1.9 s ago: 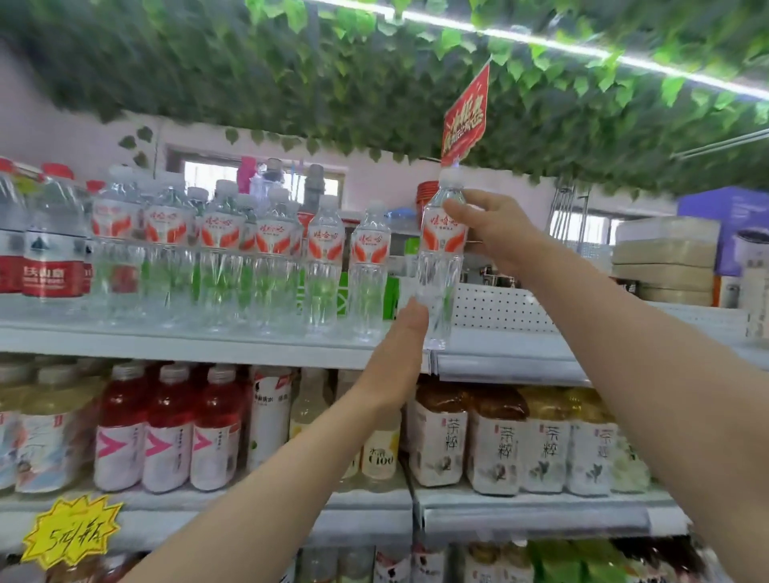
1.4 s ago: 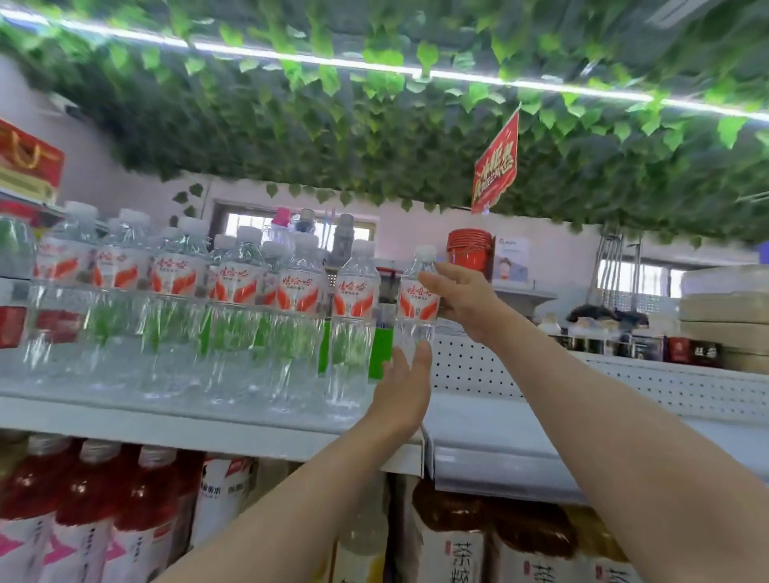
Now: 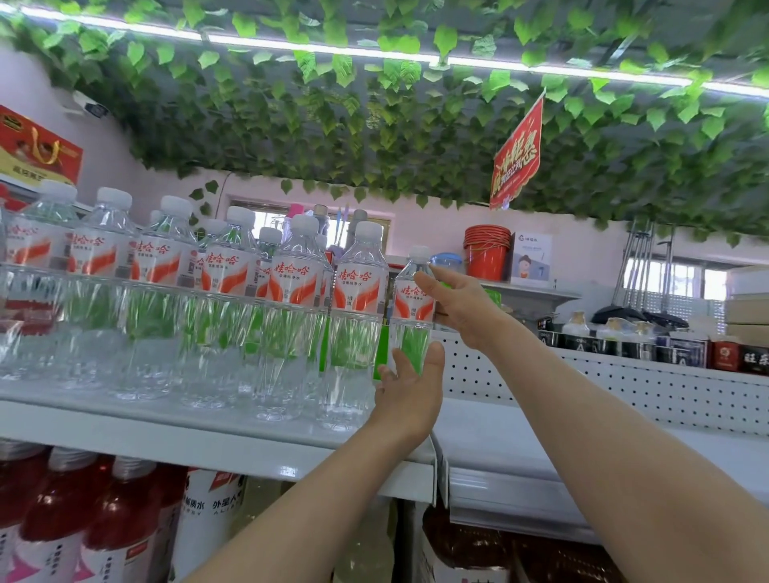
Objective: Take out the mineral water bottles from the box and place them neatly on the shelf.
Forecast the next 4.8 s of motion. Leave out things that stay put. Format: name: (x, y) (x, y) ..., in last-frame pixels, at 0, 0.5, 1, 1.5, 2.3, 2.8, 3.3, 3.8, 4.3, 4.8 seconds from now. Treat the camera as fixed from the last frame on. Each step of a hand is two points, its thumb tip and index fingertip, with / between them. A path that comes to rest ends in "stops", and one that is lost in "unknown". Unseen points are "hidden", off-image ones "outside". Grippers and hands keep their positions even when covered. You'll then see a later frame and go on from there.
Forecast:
left hand: (439, 343)/(398, 345) (450, 351)/(416, 347) (169, 241)/(181, 249) outside unknown
right hand: (415, 277)/(413, 271) (416, 281)/(418, 290) (341, 212)/(373, 204) outside unknown

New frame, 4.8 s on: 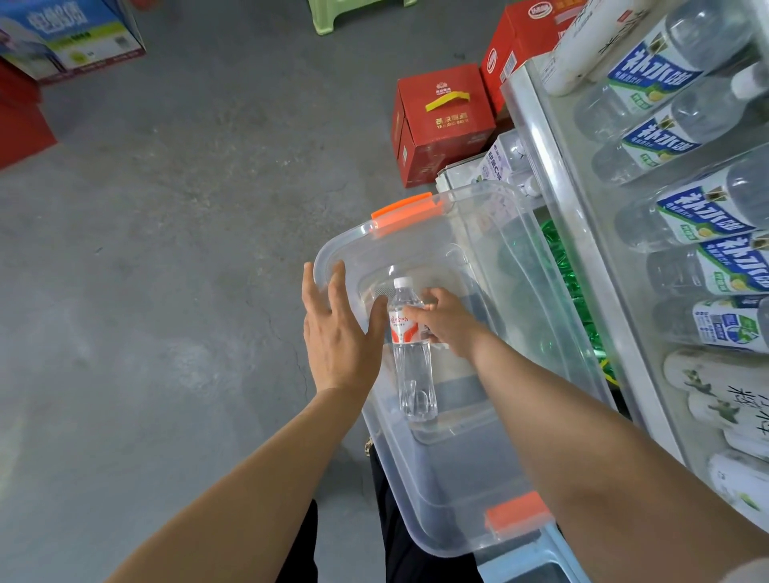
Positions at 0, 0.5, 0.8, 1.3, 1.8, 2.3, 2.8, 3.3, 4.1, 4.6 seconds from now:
clear water bottle with red and white label: (412, 350) (416, 353) (418, 352) (440, 359) outside hidden hidden hidden hidden hidden
left hand: (380, 298)/(342, 264) (379, 298)/(342, 265) (379, 298)/(342, 265) (374, 300)/(337, 269) outside/(768, 304) unknown
right hand: (403, 307)/(419, 295) (399, 305)/(418, 301) (405, 306)/(413, 312) (459, 316)/(460, 311) outside unknown

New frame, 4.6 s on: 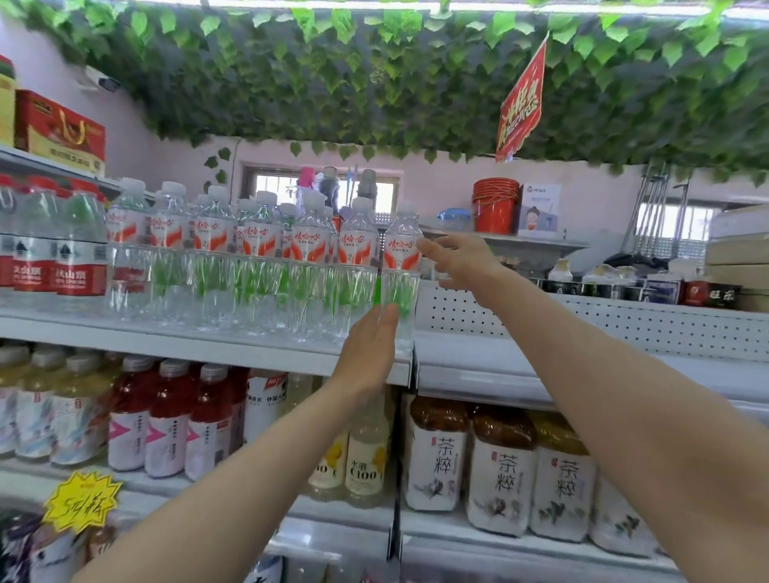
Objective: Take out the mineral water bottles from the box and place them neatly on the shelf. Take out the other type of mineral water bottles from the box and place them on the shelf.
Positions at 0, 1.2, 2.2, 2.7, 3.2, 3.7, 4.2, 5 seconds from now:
clear water bottle with red and white label: hidden outside outside outside outside outside outside (484, 272)
left hand: (392, 301)/(384, 298) outside outside outside outside outside outside/(722, 535) (494, 289)/(464, 273)
right hand: (417, 240)/(425, 251) outside outside outside outside outside (722, 416)/(705, 409) (470, 217)/(487, 223)

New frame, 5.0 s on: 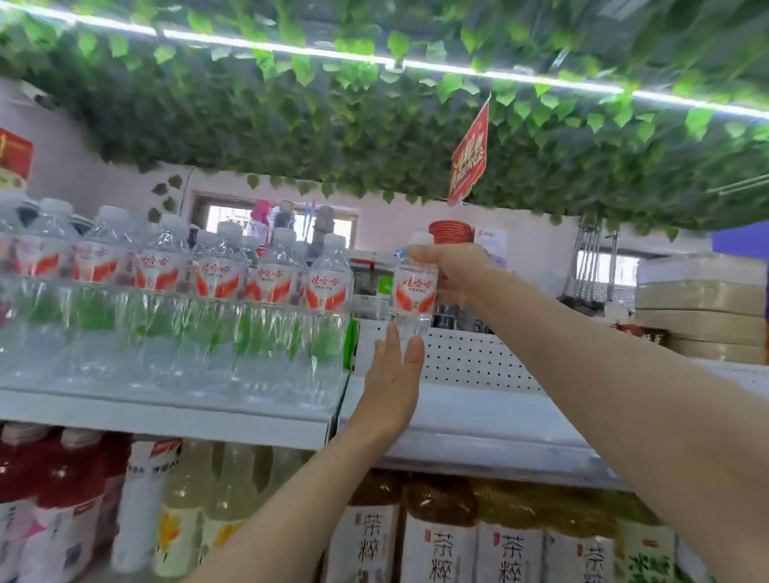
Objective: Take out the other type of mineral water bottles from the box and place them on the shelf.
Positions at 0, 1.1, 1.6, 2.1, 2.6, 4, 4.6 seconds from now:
clear water bottle with red and white label: (411, 315) (378, 319) stops
left hand: (420, 334)/(394, 315) (389, 324)/(365, 323) (389, 325)/(366, 324) (389, 323)/(364, 326) (473, 303)/(423, 303) outside outside
right hand: (402, 253)/(422, 261) (372, 270)/(387, 276) (371, 268)/(388, 274) (380, 274)/(392, 286) (511, 307)/(513, 276) outside outside

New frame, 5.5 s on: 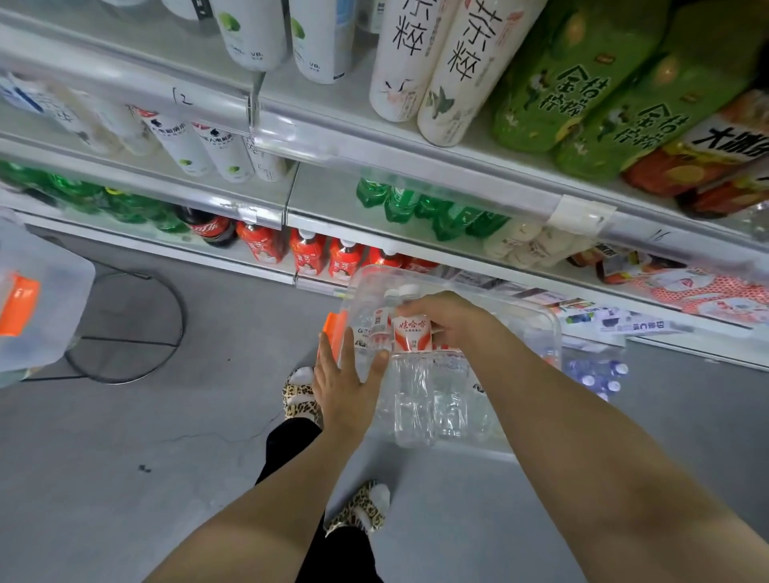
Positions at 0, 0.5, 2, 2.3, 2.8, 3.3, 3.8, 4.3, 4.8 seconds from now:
clear water bottle with red and white label: (412, 364) (439, 370) hidden hidden hidden hidden hidden hidden hidden
right hand: (393, 314)/(402, 312) (450, 314)/(449, 308) unknown

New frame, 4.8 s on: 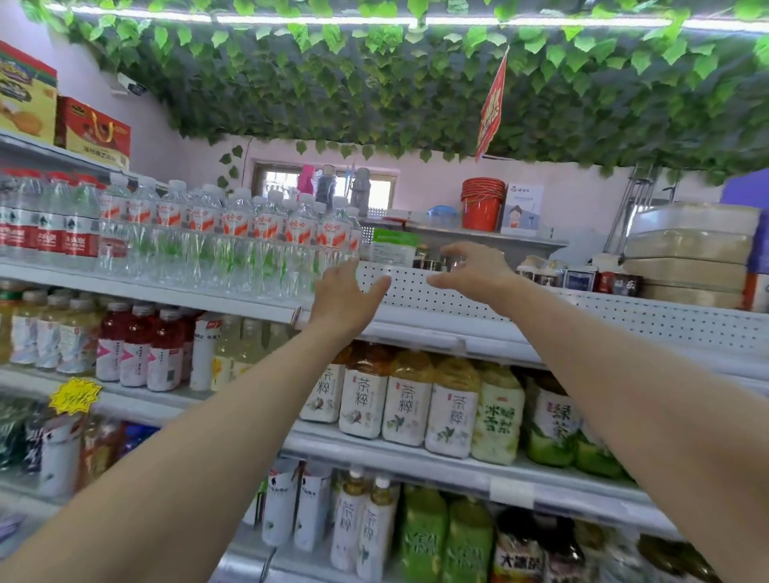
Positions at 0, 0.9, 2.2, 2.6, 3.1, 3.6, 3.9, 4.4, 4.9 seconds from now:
clear water bottle with red and white label: hidden outside outside outside outside (423, 457) (402, 314) (355, 238) (354, 239)
left hand: (388, 274)/(355, 257) outside outside outside outside (393, 445)/(384, 422) (390, 331)/(386, 312) (369, 258)/(362, 252) (375, 251)/(369, 255)
right hand: (425, 278)/(439, 251) outside outside outside outside (417, 380)/(431, 366) (411, 262)/(419, 258) (375, 204)/(384, 200) (378, 215)/(389, 212)

